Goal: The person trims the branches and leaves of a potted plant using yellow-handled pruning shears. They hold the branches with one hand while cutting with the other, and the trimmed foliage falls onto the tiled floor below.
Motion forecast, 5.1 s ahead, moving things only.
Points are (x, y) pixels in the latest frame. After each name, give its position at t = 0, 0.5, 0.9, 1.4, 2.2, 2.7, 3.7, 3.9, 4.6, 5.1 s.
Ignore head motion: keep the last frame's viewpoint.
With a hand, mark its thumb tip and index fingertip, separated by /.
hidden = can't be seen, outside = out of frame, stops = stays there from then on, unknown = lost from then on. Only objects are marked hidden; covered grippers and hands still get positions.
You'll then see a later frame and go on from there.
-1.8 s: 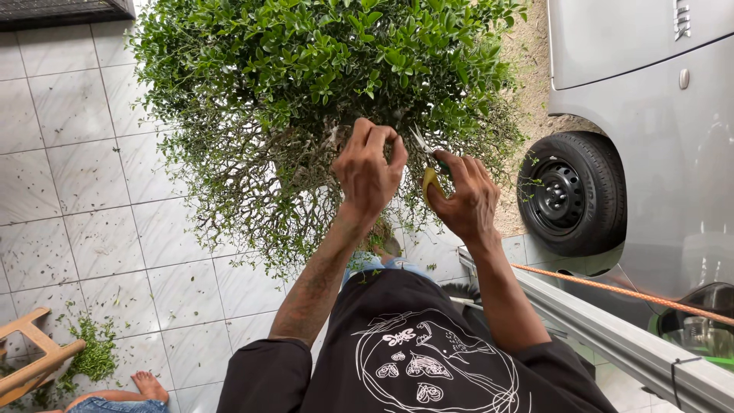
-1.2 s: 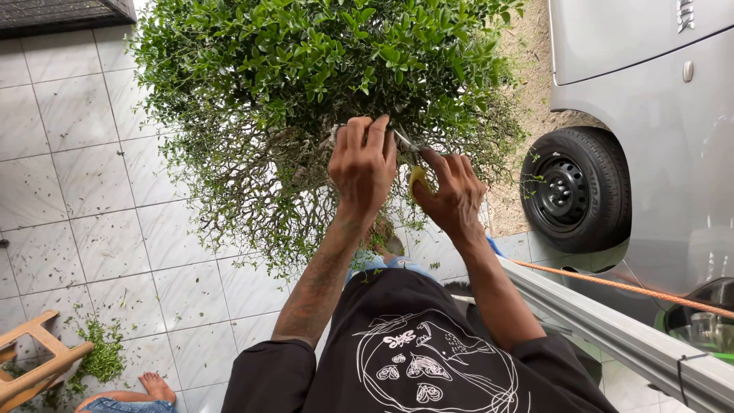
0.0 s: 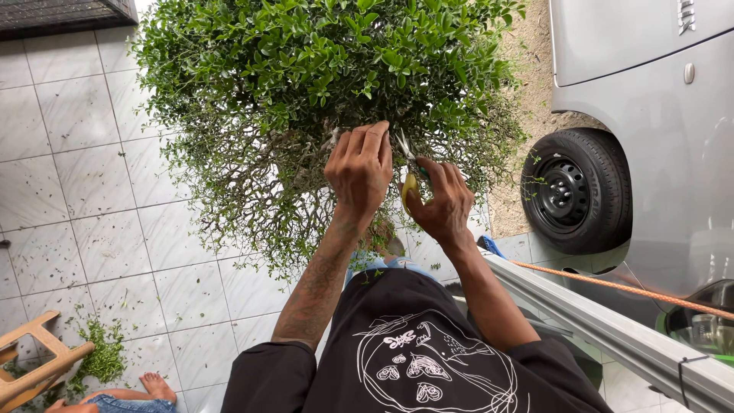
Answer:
yellow and green handled pruning shears: (411, 166) (408, 165) (409, 164) (409, 164) (415, 165) (407, 163) (417, 181) (413, 171) (430, 159) (440, 163)
left hand: (383, 131)/(386, 125) (383, 131)/(387, 125) (382, 130)/(386, 126) (379, 136)/(384, 128) (379, 138)/(382, 130) (378, 138)/(382, 130) (383, 140)/(380, 140) (378, 139)/(377, 136) (380, 135)/(379, 138) (386, 134)/(386, 117)
right hand: (409, 182)/(418, 160) (408, 177)/(414, 155) (412, 179)/(414, 159) (405, 178)/(412, 157) (414, 180)/(420, 162) (411, 179)/(412, 157) (412, 197)/(413, 174) (413, 186)/(419, 164) (427, 173)/(434, 146) (440, 178)/(449, 154)

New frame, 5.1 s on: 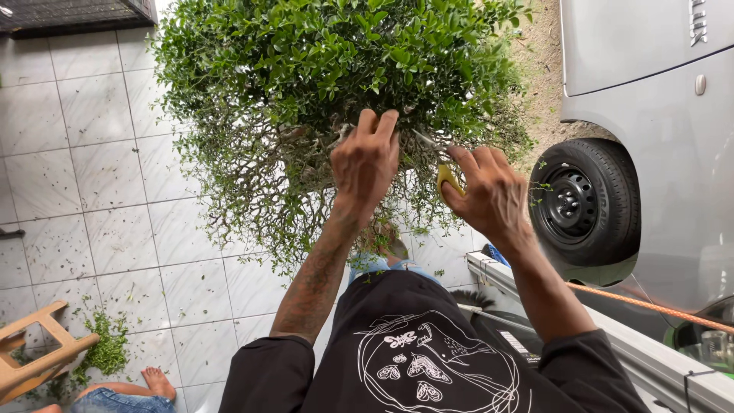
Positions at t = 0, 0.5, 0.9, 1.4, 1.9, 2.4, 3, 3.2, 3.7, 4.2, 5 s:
yellow and green handled pruning shears: (444, 161) (443, 166) (438, 167) (437, 164) (437, 169) (426, 164) (416, 158) (413, 166) (430, 158) (428, 173) (405, 172)
left hand: (391, 132)/(392, 115) (386, 128)/(390, 128) (371, 122)/(371, 127) (389, 131)/(390, 127) (386, 131)/(389, 130) (378, 134)/(374, 127) (383, 133)/(381, 137) (382, 148)/(382, 155) (390, 137)/(385, 136) (383, 143)/(378, 146) (380, 142)/(378, 146)
right hand: (443, 176)/(453, 153) (439, 183)/(450, 159) (435, 185)/(443, 159) (436, 183)/(443, 156) (437, 188)/(445, 163) (427, 180)/(432, 157) (419, 165)/(422, 148) (423, 183)/(424, 165) (426, 172)/(435, 155) (430, 193)/(432, 167) (404, 178)/(405, 160)

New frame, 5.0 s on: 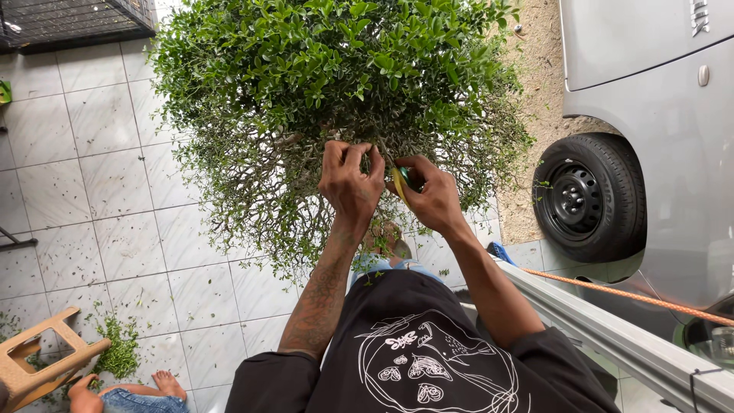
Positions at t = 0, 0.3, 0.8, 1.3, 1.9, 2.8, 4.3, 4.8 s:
yellow and green handled pruning shears: (397, 176) (409, 177) (400, 172) (395, 172) (407, 170) (405, 164) (417, 138) (417, 144)
left hand: (370, 147)/(369, 150) (366, 143)/(363, 134) (358, 142)/(358, 142) (360, 142)/(361, 144) (372, 143)/(365, 149) (371, 144)/(366, 150) (374, 102)/(373, 103) (381, 104)/(376, 106)
right hand: (396, 182)/(397, 164) (404, 190)/(402, 175) (407, 171)/(396, 174) (399, 177)/(393, 173) (409, 185)/(413, 161) (406, 178)/(408, 156) (419, 153)/(426, 127) (417, 164)/(428, 138)

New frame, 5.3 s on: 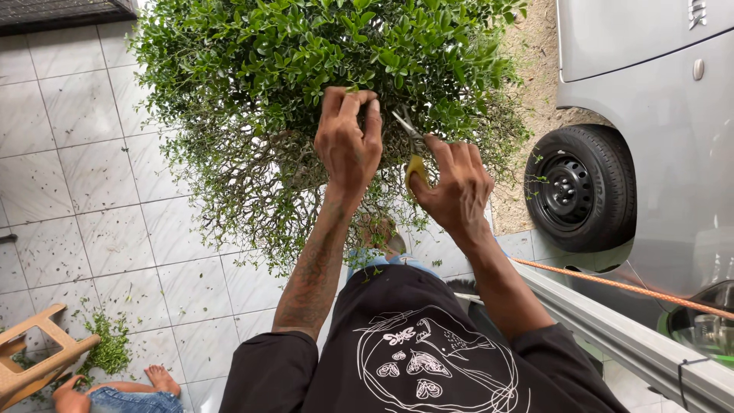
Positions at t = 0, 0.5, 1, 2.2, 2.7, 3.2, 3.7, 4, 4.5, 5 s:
yellow and green handled pruning shears: (416, 145) (411, 138) (415, 130) (409, 127) (413, 130) (412, 131) (442, 143) (428, 132) (420, 119) (416, 120)
left hand: (369, 103)/(374, 103) (365, 102)/(367, 100) (367, 103)/(368, 101) (366, 105)/(368, 101) (366, 105)/(369, 101) (368, 106)/(368, 98) (390, 98)/(382, 87) (400, 57)/(393, 56) (393, 53)/(392, 45) (385, 44)/(384, 30)
right hand: (415, 165)/(429, 137) (415, 157)/(418, 132) (419, 147)/(426, 127) (409, 144)/(418, 121) (413, 143)/(419, 124) (413, 148)/(420, 118) (425, 154)/(451, 127) (420, 149)/(436, 128) (424, 138)/(424, 114) (414, 140)/(432, 114)

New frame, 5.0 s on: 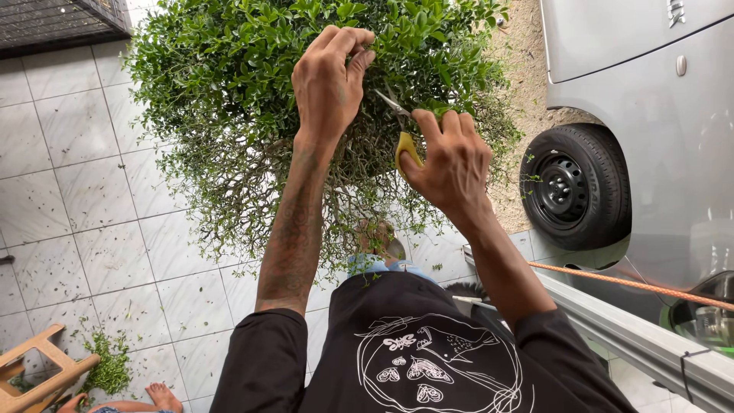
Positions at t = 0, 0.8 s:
left hand: (371, 52)/(370, 39) (390, 50)/(385, 30)
right hand: (404, 143)/(420, 118) (406, 125)/(420, 109)

